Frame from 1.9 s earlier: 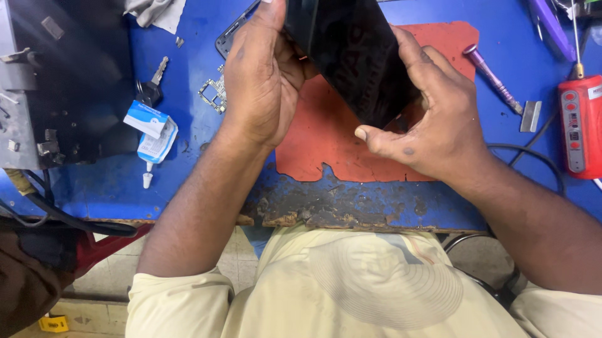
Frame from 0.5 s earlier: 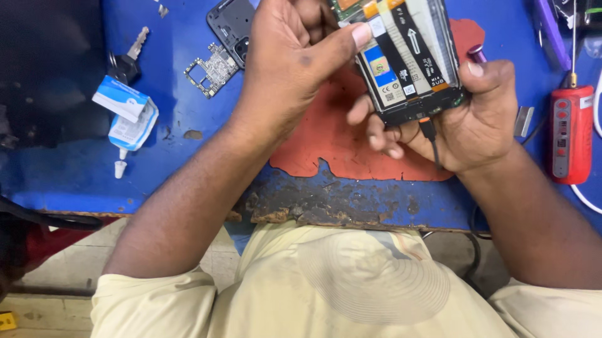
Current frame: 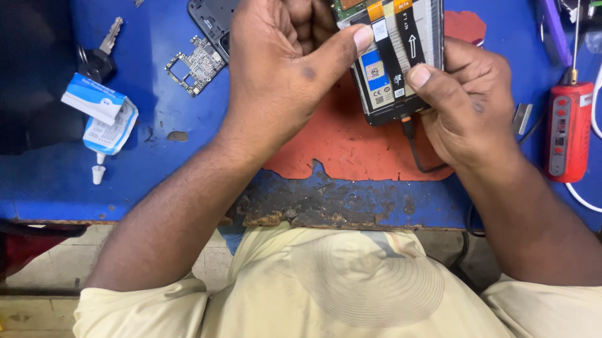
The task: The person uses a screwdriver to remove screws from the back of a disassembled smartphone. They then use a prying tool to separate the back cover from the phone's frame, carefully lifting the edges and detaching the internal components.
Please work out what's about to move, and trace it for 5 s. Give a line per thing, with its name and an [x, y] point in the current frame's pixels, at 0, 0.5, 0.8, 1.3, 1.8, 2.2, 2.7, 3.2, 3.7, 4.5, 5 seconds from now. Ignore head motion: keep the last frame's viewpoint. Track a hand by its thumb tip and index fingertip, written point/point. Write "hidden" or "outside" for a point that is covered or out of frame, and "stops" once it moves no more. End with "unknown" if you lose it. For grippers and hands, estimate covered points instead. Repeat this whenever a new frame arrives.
black smartphone with exposed battery: [392, 39] [403, 43] [401, 44] [394, 46] [392, 41] [390, 46] [384, 48] [370, 47] [370, 42] [365, 29] [363, 21]
black charging cable with orange tip: [410, 134] [418, 135] [418, 136] [414, 137] [407, 133] [407, 138] [404, 140] [407, 131] [403, 125] [426, 99] [425, 86]
left hand: [364, 28]/[340, 20] [351, 17]/[358, 18] [351, 21]/[359, 22] [357, 18]/[364, 31] [359, 23]/[359, 28] [358, 25]/[360, 29] [364, 29]/[357, 24] [344, 12]/[342, 14] [341, 6]/[340, 14] [320, 8]/outside [339, 11]/outside
right hand: [420, 70]/[400, 67] [430, 63]/[407, 61] [429, 64]/[407, 61] [423, 67]/[402, 66] [417, 72]/[401, 67] [405, 82]/[398, 69] [408, 79]/[393, 71] [449, 61]/[393, 37] [410, 81]/[399, 29] [374, 110]/[409, 58] [373, 109]/[422, 44]

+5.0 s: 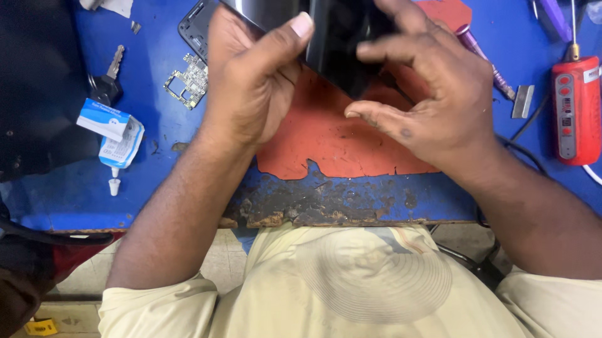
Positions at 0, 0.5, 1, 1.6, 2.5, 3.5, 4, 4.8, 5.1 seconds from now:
black smartphone with exposed battery: [325, 28] [311, 24] [315, 22] [315, 26] [307, 17] [305, 23] stops
black charging cable with orange tip: [390, 81] [377, 69] [380, 65] [379, 79] [385, 79] [377, 85] stops
left hand: [300, 22]/outside [290, 11]/outside [298, 12]/outside [304, 61]/[315, 18] [303, 63]/[311, 13] [294, 71]/[308, 16] [302, 63]/[328, 0] outside outside
right hand: [349, 107]/[382, 43] [379, 76]/[381, 62] [380, 73]/[380, 62] [368, 87]/[375, 74] [376, 85]/[387, 76] [366, 89]/[380, 84] [367, 93]/[379, 85] [364, 94]/[382, 91] [363, 92]/[382, 89]

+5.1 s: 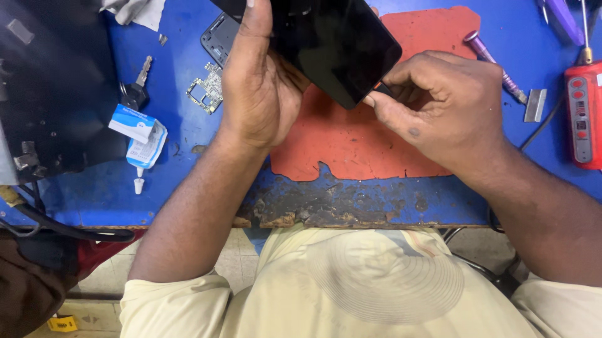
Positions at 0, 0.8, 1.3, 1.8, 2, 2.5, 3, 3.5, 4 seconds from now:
black smartphone with exposed battery: [318, 35] [325, 36] [326, 36] [323, 34] [320, 28] [352, 29] [336, 51] [333, 55] [350, 59]
black charging cable with orange tip: [386, 89] [395, 92] [395, 91] [408, 83] [403, 77] hidden hidden hidden hidden
left hand: outside/[308, 3] [260, 4]/[319, 13] [298, 48]/[322, 23] [322, 82]/[330, 28] [324, 74]/[321, 16] [335, 35]/outside [331, 43]/[331, 33] [330, 44]/[330, 38] [362, 65]/[363, 42]
right hand: [373, 95]/[392, 92] [384, 95]/[399, 90] [384, 95]/[398, 89] [395, 85]/[407, 81] [393, 87]/[406, 68] [402, 74]/[405, 26] [380, 98]/[403, 31] [383, 96]/[402, 72] [378, 113]/[394, 83]

